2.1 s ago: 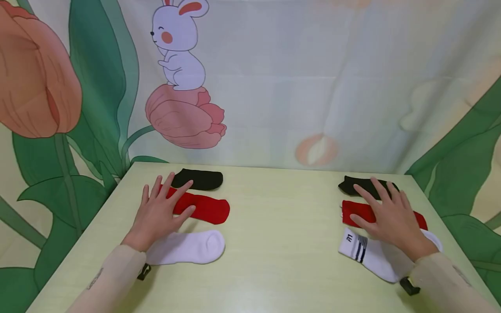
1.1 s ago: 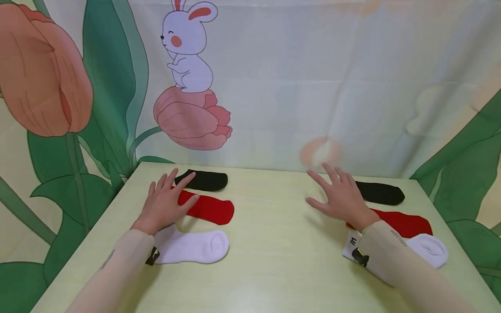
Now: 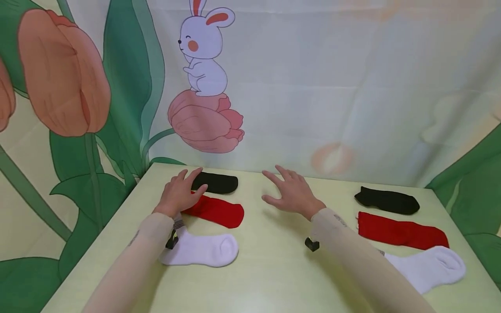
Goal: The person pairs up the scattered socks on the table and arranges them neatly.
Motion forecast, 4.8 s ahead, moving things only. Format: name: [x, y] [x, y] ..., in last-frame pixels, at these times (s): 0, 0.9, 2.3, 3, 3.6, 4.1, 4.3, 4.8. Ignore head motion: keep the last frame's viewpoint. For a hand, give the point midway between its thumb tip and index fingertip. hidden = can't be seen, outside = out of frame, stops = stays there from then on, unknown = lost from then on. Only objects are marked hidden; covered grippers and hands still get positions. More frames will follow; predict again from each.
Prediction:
black ankle sock: [213, 183] [213, 183] [215, 184] [216, 183] [218, 180] [225, 179] [229, 179] [237, 184]
left hand: [203, 176] [197, 173] [197, 179] [196, 179] [197, 174] [204, 173] [206, 173] [214, 177]
right hand: [257, 182] [231, 181] [229, 188] [230, 188] [234, 182] [243, 181] [247, 181] [256, 183]

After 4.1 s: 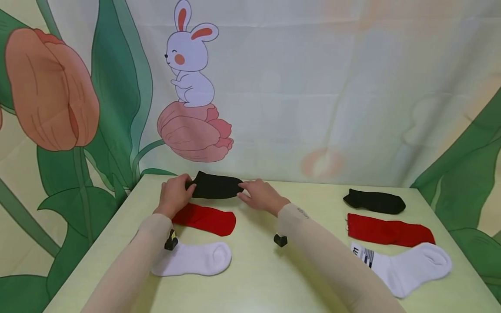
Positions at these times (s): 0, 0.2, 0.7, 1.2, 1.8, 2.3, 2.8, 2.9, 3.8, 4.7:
black ankle sock: [216, 186] [220, 186] [228, 190] [238, 198] [250, 207] [261, 214] [269, 222] [271, 224] [288, 243] [296, 253]
left hand: [195, 181] [197, 181] [205, 185] [214, 191] [224, 201] [231, 207] [240, 218] [241, 219] [255, 237] [262, 245]
right hand: [235, 187] [238, 188] [247, 189] [256, 194] [267, 200] [277, 205] [285, 211] [288, 212] [304, 228] [312, 239]

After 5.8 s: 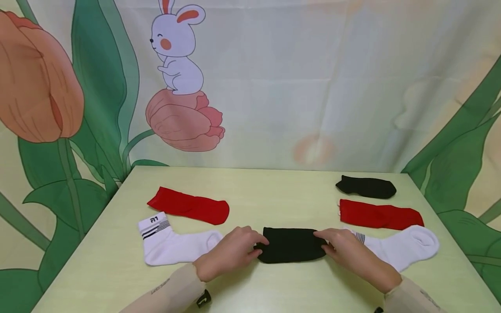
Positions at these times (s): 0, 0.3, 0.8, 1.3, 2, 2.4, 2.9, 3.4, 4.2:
left hand: [257, 238] [257, 238] [257, 240] [258, 240] [258, 240] [258, 240] [258, 240] [268, 229] [288, 203]
right hand: [306, 231] [306, 232] [307, 235] [306, 235] [306, 235] [306, 235] [306, 235] [309, 228] [327, 204]

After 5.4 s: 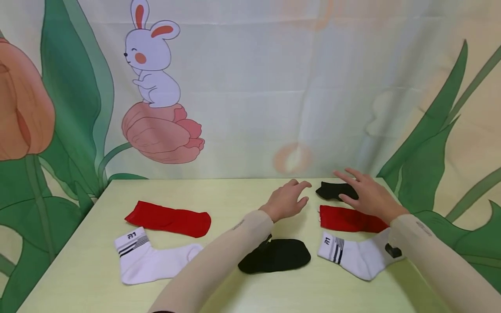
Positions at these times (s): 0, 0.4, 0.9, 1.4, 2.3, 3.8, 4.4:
left hand: [298, 188] [304, 187] [308, 186] [312, 189] [314, 191] stops
right hand: [323, 182] [325, 179] [333, 180] [338, 186] [343, 193] stops

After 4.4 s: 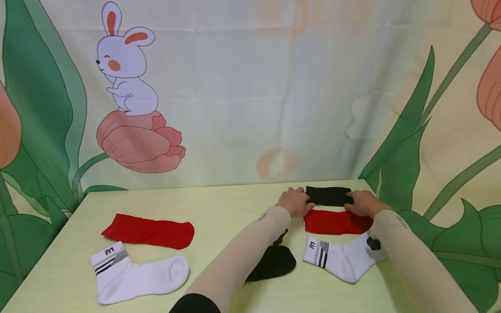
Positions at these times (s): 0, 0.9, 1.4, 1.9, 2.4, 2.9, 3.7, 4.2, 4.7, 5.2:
black ankle sock: [328, 196] [328, 197] [328, 196] [331, 192] [332, 191] [332, 192] [330, 200] [329, 204] [323, 208] [318, 214]
left hand: [299, 197] [299, 197] [299, 197] [299, 193] [299, 193] [298, 195] [294, 203] [292, 208] [286, 212] [278, 217]
right hand: [330, 196] [330, 195] [330, 195] [333, 191] [335, 190] [337, 191] [335, 196] [334, 200] [331, 205] [327, 209]

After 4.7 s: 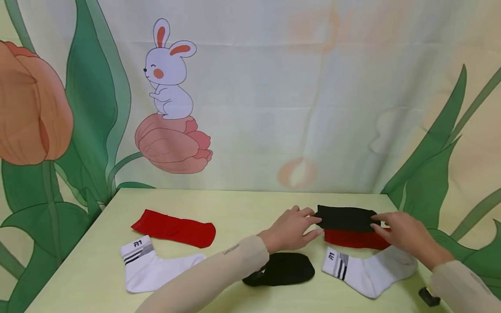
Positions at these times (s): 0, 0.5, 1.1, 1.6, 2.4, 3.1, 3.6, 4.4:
black ankle sock: [345, 218] [339, 223] [328, 228] [318, 233] [300, 240] [286, 248] [283, 255] [279, 264]
left hand: [307, 219] [300, 223] [288, 228] [279, 232] [263, 240] [250, 250] [246, 255] [242, 264]
right hand: [353, 216] [349, 219] [339, 224] [331, 228] [316, 235] [305, 243] [301, 249] [297, 259]

